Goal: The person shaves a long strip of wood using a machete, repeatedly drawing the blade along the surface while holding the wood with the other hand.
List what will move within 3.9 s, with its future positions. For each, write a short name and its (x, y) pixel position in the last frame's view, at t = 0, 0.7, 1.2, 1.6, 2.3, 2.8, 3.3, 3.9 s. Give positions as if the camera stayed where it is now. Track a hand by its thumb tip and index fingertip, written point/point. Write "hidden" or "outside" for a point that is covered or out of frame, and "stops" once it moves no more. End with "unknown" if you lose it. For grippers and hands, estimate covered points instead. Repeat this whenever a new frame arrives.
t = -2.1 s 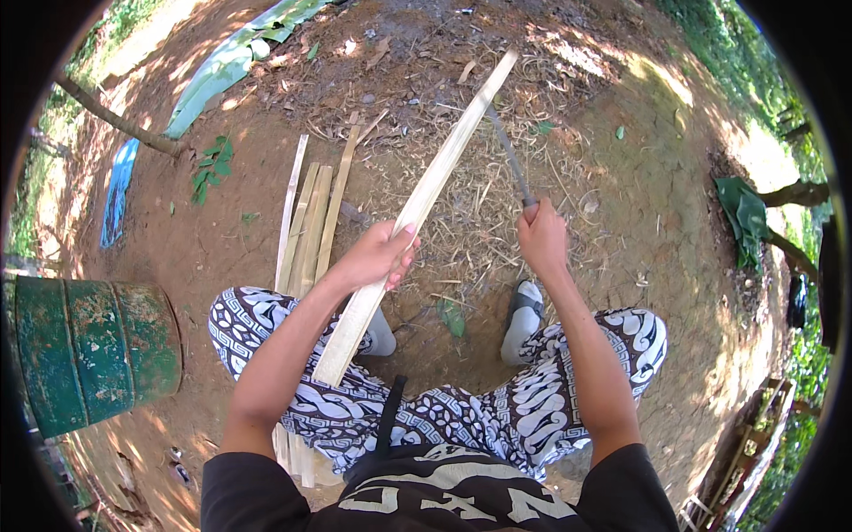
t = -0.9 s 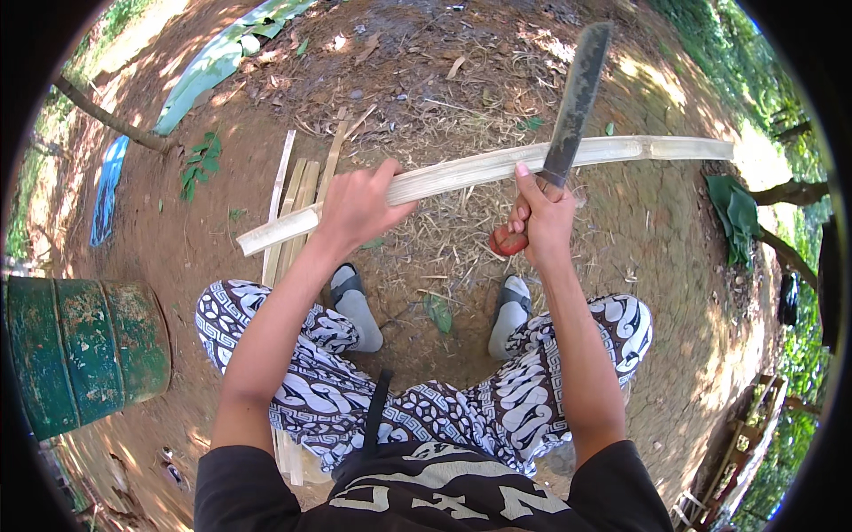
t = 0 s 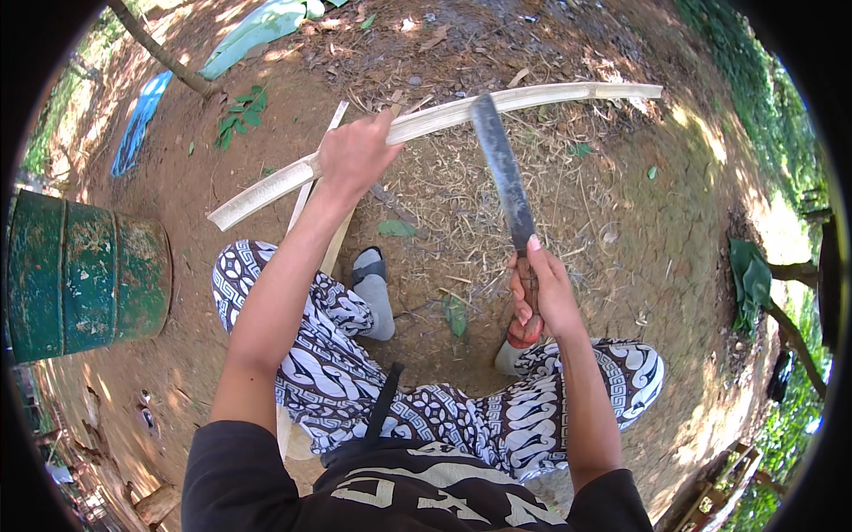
long pale bamboo strip: (442, 116) (448, 107) (453, 118) (438, 122) (444, 118) (456, 118) (464, 117) (459, 128)
machete with red handle: (515, 210) (515, 211) (522, 213) (517, 212) (529, 213) (578, 207) (534, 218) (537, 216)
left hand: (405, 140)/(385, 126) (405, 139)/(386, 126) (407, 145)/(391, 131) (405, 142)/(387, 134) (399, 140)/(382, 127) (388, 148)/(375, 130) (399, 149)/(384, 134) (402, 154)/(385, 141)
right hand: (530, 239)/(510, 267) (529, 238)/(507, 267) (525, 240)/(507, 268) (514, 243)/(524, 269) (531, 238)/(541, 264) (565, 235)/(567, 262) (548, 237)/(533, 270) (546, 239)/(531, 270)

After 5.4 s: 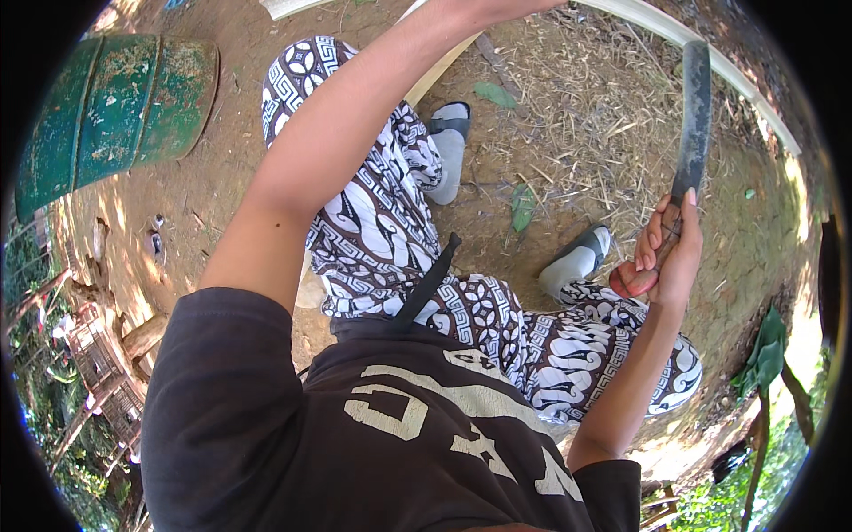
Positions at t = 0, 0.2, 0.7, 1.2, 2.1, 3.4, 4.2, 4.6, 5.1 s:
long pale bamboo strip: (619, 8) (618, 13) (613, 13) (627, 21) (613, 16) (620, 12) (626, 74) (631, 93) (619, 111)
machete with red handle: (690, 166) (707, 176) (683, 174) (708, 180) (682, 165) (664, 152) (770, 214) (739, 201) (692, 141)
left hand: outside outside (542, 5)/outside (532, 5)/outside (533, 5)/outside (549, 9)/outside (513, 11)/outside (511, 15)/outside (601, 116)/(612, 95)
right hand: (695, 192)/(663, 205) (704, 194)/(672, 204) (692, 203)/(660, 215) (707, 204)/(676, 217) (677, 191)/(655, 218) (672, 184)/(644, 208) (721, 213)/(756, 227) (701, 219)/(720, 229) (663, 174)/(692, 171)

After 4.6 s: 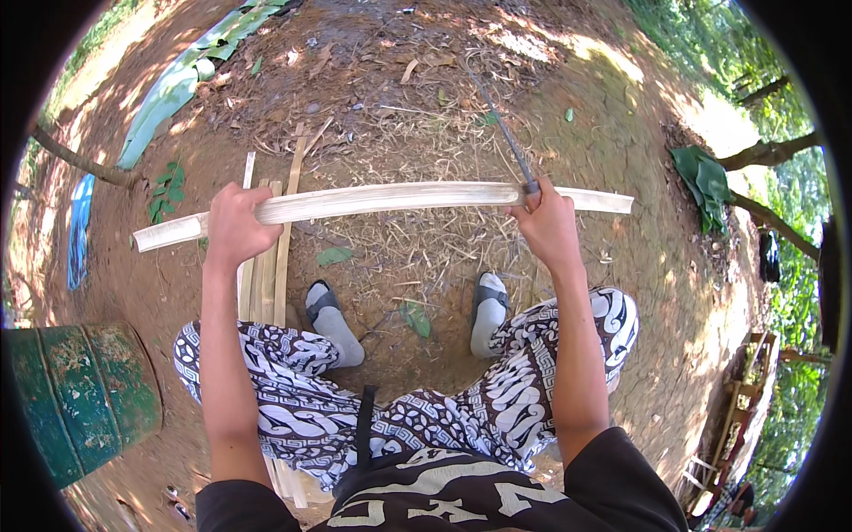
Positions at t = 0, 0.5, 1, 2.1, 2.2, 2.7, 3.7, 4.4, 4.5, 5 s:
long pale bamboo strip: (373, 198) (380, 215) (289, 185) (263, 204) (260, 203) (384, 121) (376, 114) (278, 169) (276, 172) (276, 177)
machete with red handle: (519, 160) (442, 174) (438, 211) (417, 212) (420, 217) (555, 189) (550, 192) (461, 206) (484, 197) (464, 205)
left hand: (272, 222)/(263, 208) (377, 229)/(370, 209) (285, 193)/(280, 180) (302, 186)/(292, 174) (304, 183)/(293, 168) (366, 142)/(358, 115) (410, 128)/(391, 105) (314, 171)/(313, 139) stops
right hand: (506, 209)/(529, 195) (441, 223)/(465, 191) (446, 245)/(474, 266) (430, 249)/(447, 270) (425, 252)/(445, 271) (545, 190)/(529, 227) (545, 200)/(537, 235) (471, 236)/(486, 264) (479, 228)/(490, 258) (465, 234)/(477, 258)

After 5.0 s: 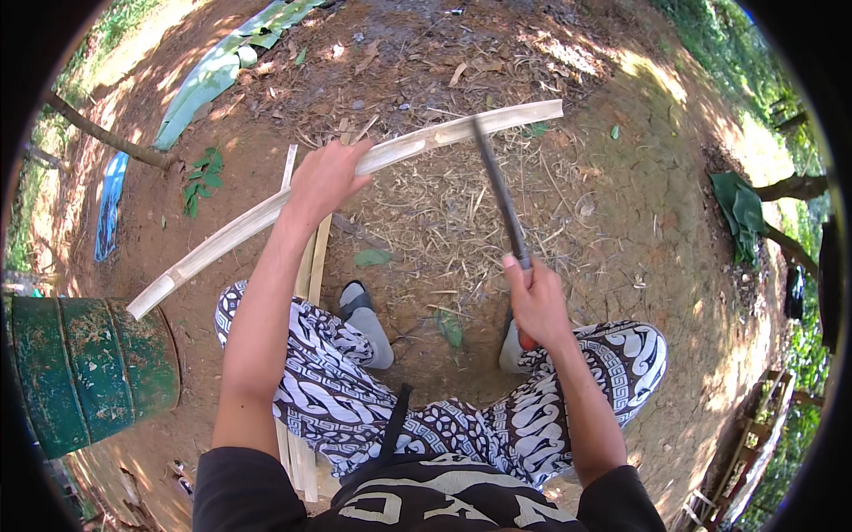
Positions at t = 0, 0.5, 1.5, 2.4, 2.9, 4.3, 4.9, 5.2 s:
long pale bamboo strip: (324, 178) (321, 175) (324, 182) (323, 180) (374, 202) (382, 193) (525, 191) (561, 213)
machete with red handle: (513, 226) (502, 219) (547, 215) (570, 210) (487, 213) (564, 197) (680, 197) (733, 226)
left hand: (365, 178)/(364, 147) (359, 176)/(359, 143) (333, 190)/(334, 156) (323, 197)/(323, 164) (383, 211)/(377, 189) (406, 197)/(439, 165) (398, 240)/(385, 217) (403, 266)/(386, 246)
right hand: (512, 256)/(520, 279) (515, 250)/(526, 275) (534, 242)/(543, 265) (562, 230)/(567, 257) (492, 255)/(514, 256) (539, 210)/(539, 238) (637, 176)/(636, 200) (701, 199)/(698, 216)

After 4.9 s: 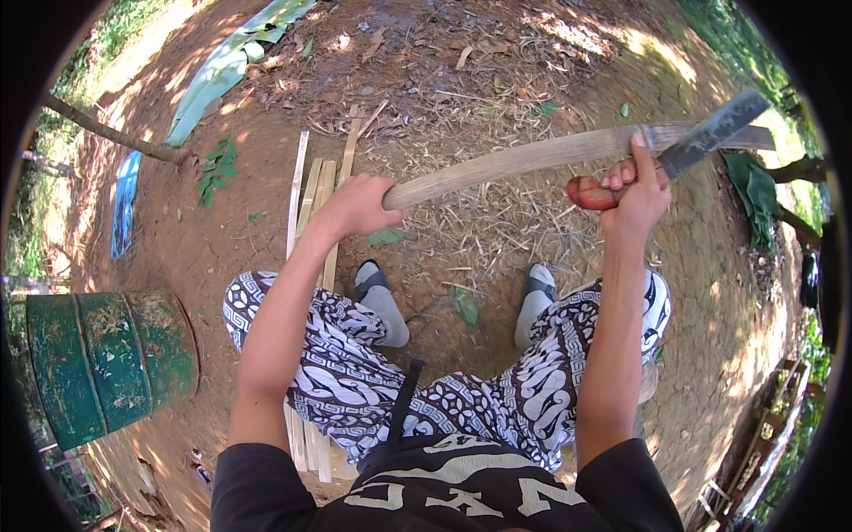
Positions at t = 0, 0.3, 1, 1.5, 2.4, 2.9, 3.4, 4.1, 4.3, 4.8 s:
long pale bamboo strip: (526, 157) (563, 177) (558, 141) (495, 114) (492, 113) (410, 125) (474, 141) (437, 136) (463, 148) (489, 120)
machete with red handle: (682, 156) (740, 187) (693, 159) (418, 200) (467, 190) (580, 163) (417, 237) (559, 135) (485, 144) (508, 175)
left hand: (405, 213)/(393, 191) (412, 239)/(394, 220) (454, 262)/(448, 250) (448, 240)/(444, 234) (456, 230)/(454, 224) (406, 266)/(399, 264) (437, 272)/(434, 274) (423, 266)/(423, 268) (443, 269)/(444, 267) (468, 246)/(469, 256)
right hand: (636, 137)/(637, 161) (705, 160)/(703, 178) (655, 171)/(653, 189) (478, 237)/(492, 229) (519, 191)/(530, 188) (570, 173)/(576, 181) (476, 242)/(483, 233) (542, 175)/(546, 199) (467, 190)/(482, 211) (491, 194)/(516, 210)

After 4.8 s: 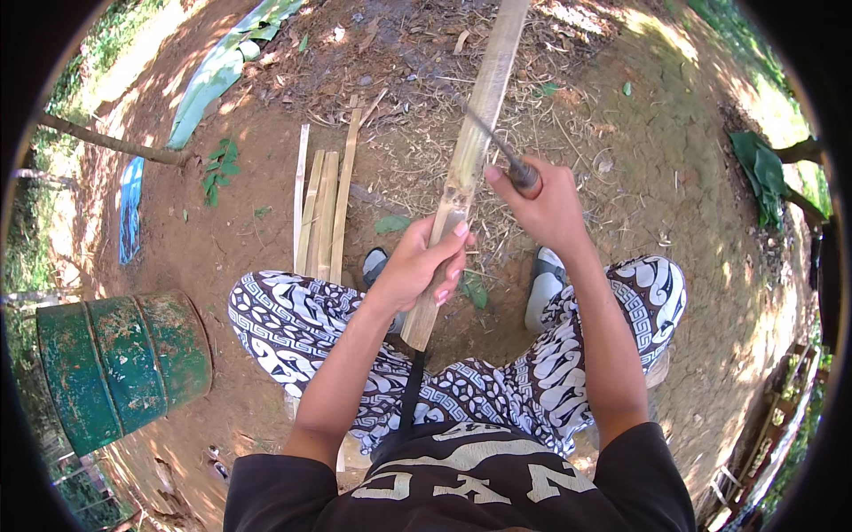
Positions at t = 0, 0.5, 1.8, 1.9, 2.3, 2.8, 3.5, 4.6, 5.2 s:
long pale bamboo strip: (485, 101) (437, 103) (400, 41) (398, 45) (442, 42) (457, 54) (438, 80) (463, 87) (474, 74)
machete with red handle: (507, 156) (416, 216) (451, 68) (407, 125) (435, 178) (589, 66) (475, 155) (448, 182) (601, 90)
left hand: (469, 230)/(471, 240) (450, 243)/(442, 241) (435, 156)/(431, 164) (430, 157)/(431, 163) (463, 212)/(463, 203) (465, 227)/(458, 224) (453, 230)/(455, 239) (454, 218)/(452, 195) (459, 227)/(460, 205)
right hand: (491, 176)/(517, 191) (491, 217)/(498, 206) (498, 105)/(511, 113) (486, 128)/(499, 131) (507, 175)/(514, 167) (584, 117)/(590, 126) (533, 160)/(540, 159) (503, 179)/(510, 167) (592, 111)/(597, 121)

